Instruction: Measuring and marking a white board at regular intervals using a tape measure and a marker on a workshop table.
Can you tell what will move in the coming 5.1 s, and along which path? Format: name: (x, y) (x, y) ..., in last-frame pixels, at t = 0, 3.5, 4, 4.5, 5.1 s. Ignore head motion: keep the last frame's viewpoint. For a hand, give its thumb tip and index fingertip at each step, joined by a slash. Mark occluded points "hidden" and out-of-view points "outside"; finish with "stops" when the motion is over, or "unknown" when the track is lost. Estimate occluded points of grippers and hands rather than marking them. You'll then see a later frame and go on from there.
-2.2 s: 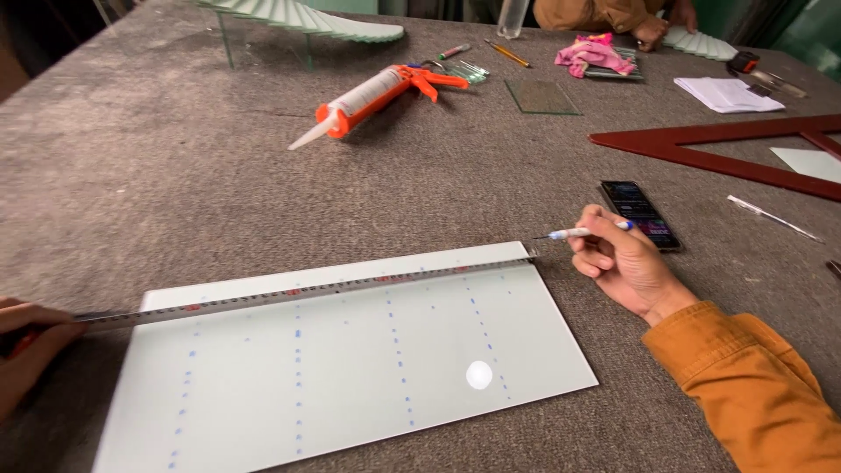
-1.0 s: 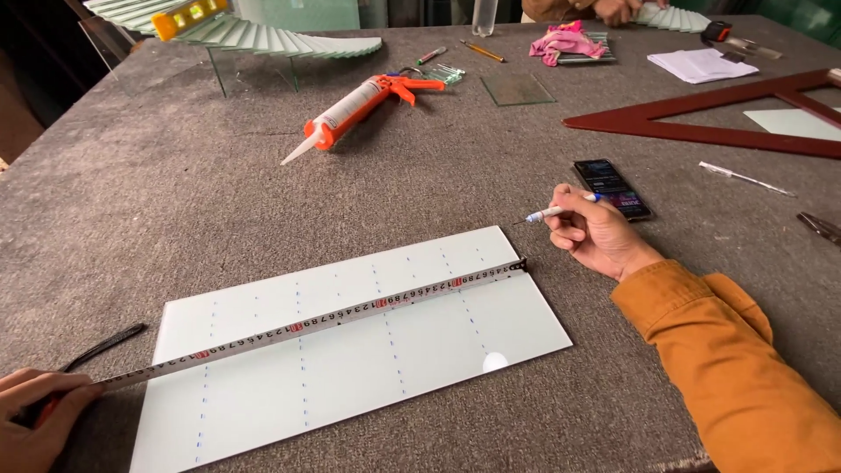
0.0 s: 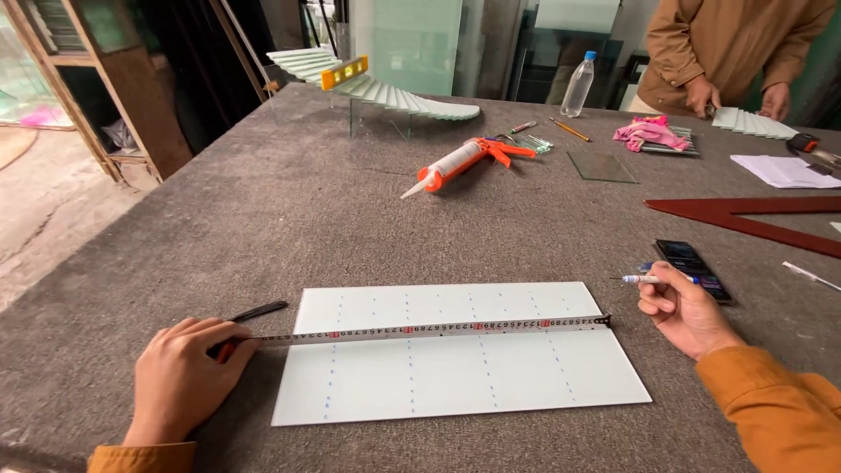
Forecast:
red and black tape measure: (407, 331) hidden (369, 347) (402, 339) (400, 341)
white marker with blue end: (654, 279) (627, 312) (634, 297) (588, 310) (570, 328)
right hand: (651, 271)/(663, 280) (611, 305)/(624, 312) (624, 289)/(626, 295) (583, 307)/(580, 311) (560, 326)/(568, 334)

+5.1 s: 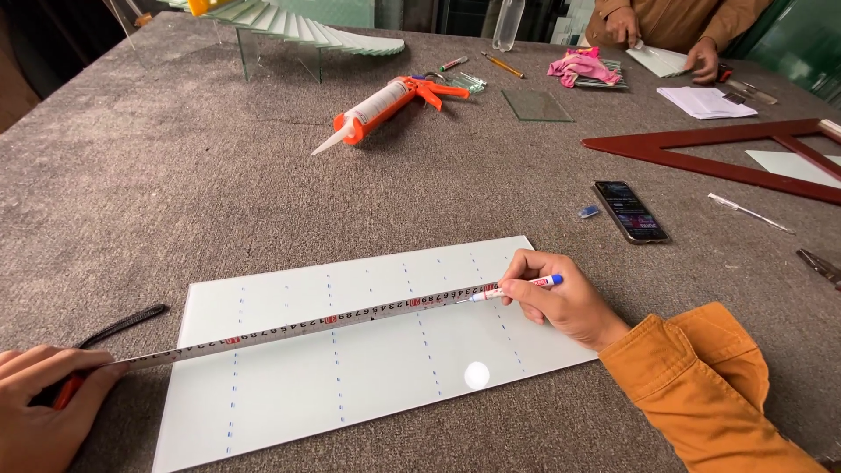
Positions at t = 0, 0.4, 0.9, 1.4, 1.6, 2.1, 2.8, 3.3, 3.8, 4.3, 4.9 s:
white marker with blue end: (514, 288) (513, 290) (512, 288) (510, 289) (508, 290) (509, 290) (513, 287) (477, 250) (438, 304) stops
right hand: (503, 286)/(512, 294) (502, 287)/(510, 293) (500, 283)/(512, 292) (498, 282)/(511, 292) (498, 282)/(510, 293) (498, 283)/(511, 294) (502, 282)/(513, 291) (472, 241)/(480, 251) (425, 297)/(439, 310) stops

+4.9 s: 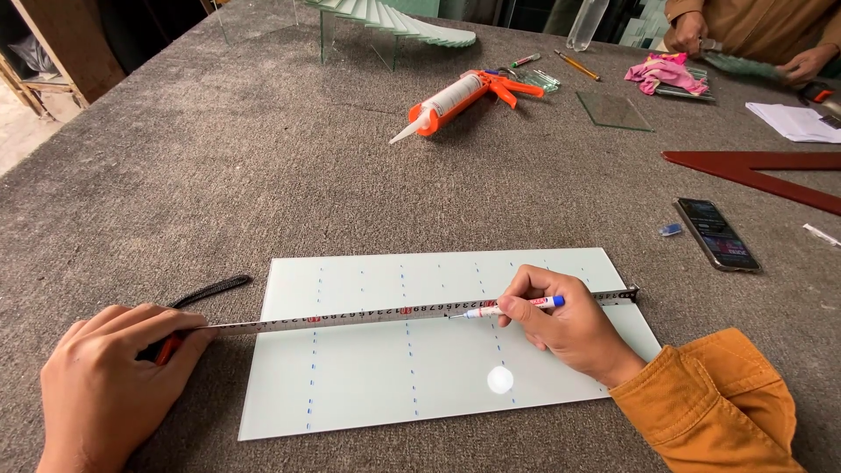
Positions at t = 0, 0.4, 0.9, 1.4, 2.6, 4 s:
red and black tape measure: (406, 311) (406, 311) (410, 309) (374, 316) (367, 316) (367, 315)
white marker with blue end: (513, 307) (513, 308) (490, 302) (442, 311) (433, 319) (440, 307)
right hand: (500, 300)/(513, 314) (501, 301)/(513, 314) (481, 294)/(484, 305) (434, 313)/(432, 313) (423, 323)/(414, 324) (434, 308)/(426, 307)

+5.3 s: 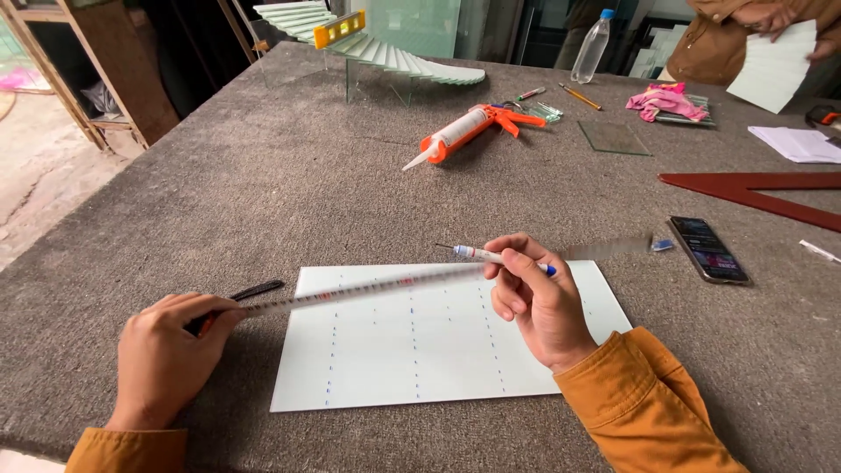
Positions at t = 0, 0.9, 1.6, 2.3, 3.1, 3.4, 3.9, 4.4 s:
red and black tape measure: (406, 281) (405, 292) (413, 292) (416, 294) (418, 292) (418, 291) (378, 294) (384, 294)
white marker with blue end: (501, 259) (488, 271) (503, 265) (505, 263) (502, 267) (490, 277) (427, 281) (432, 291)
left hand: (238, 311)/(238, 311) (251, 293)/(249, 297) (257, 297)/(255, 301) (256, 302)/(252, 311) (259, 302)/(252, 312) stops
right hand: (505, 255)/(490, 254) (492, 267)/(477, 268) (507, 258)/(490, 261) (508, 257)/(493, 259) (502, 260)/(488, 265) (488, 269)/(476, 276) (419, 270)/(412, 279) (425, 282)/(416, 289)

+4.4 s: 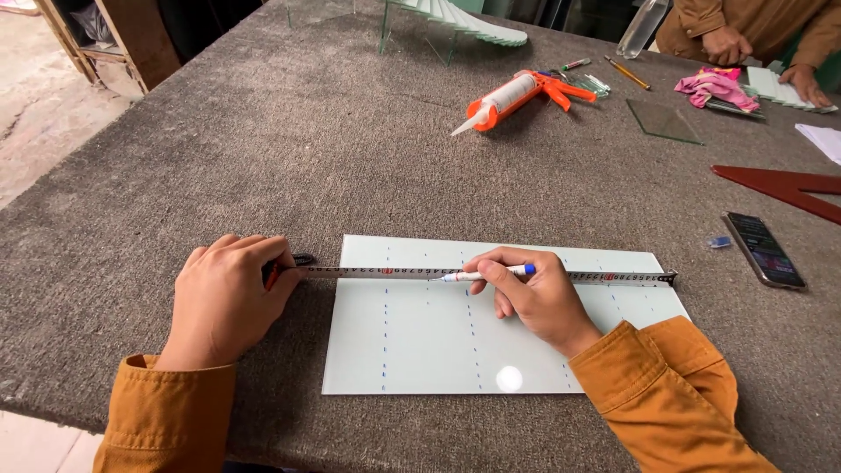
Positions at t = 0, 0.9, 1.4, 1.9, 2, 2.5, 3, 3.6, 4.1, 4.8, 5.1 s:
red and black tape measure: (427, 273) (428, 273) (426, 274) (424, 273) (425, 271) (462, 273) (453, 274) (453, 273) (452, 275) (451, 274) (445, 276)
white marker with blue end: (485, 275) (484, 275) (483, 276) (486, 273) (495, 264) (576, 270) (558, 276) (558, 274) (558, 275) (615, 251) (639, 275)
left hand: (295, 275)/(281, 277) (293, 276)/(279, 279) (292, 276)/(281, 280) (293, 276)/(280, 279) (292, 276)/(281, 279) (297, 274)/(276, 283) (285, 273)/(266, 285) (291, 272)/(270, 281) (289, 272)/(268, 281) (286, 273)/(266, 282) (277, 274)/(262, 283)
right hand: (480, 264)/(466, 271) (479, 264)/(465, 269) (477, 267)/(465, 273) (481, 264)/(468, 268) (492, 254)/(476, 258) (574, 260)/(553, 268) (554, 270)/(537, 276) (555, 268)/(536, 276) (555, 268)/(537, 276) (617, 243)/(596, 242) (638, 264)/(622, 275)

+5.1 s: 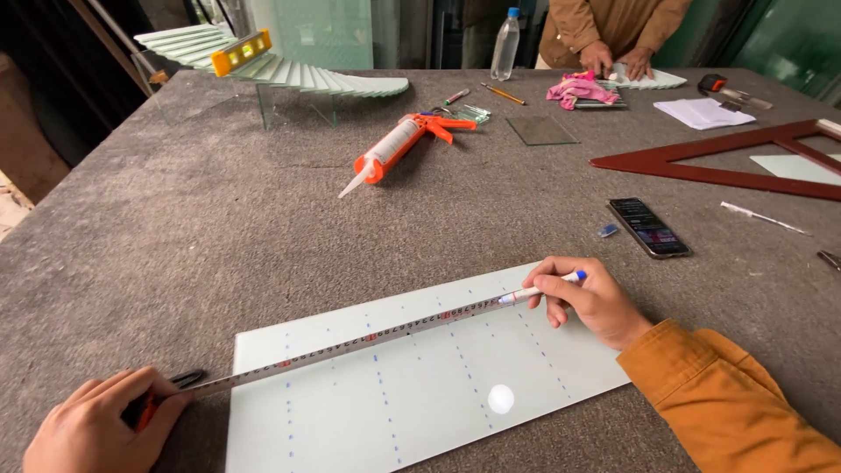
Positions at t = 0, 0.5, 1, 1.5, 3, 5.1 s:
white marker with blue end: (539, 289) (533, 294) (532, 294) (534, 295) (597, 274) (598, 276)
right hand: (534, 279)/(526, 292) (527, 288)/(522, 299) (527, 288)/(521, 299) (528, 288)/(522, 299) (592, 268)/(587, 269) (593, 270)/(586, 272)

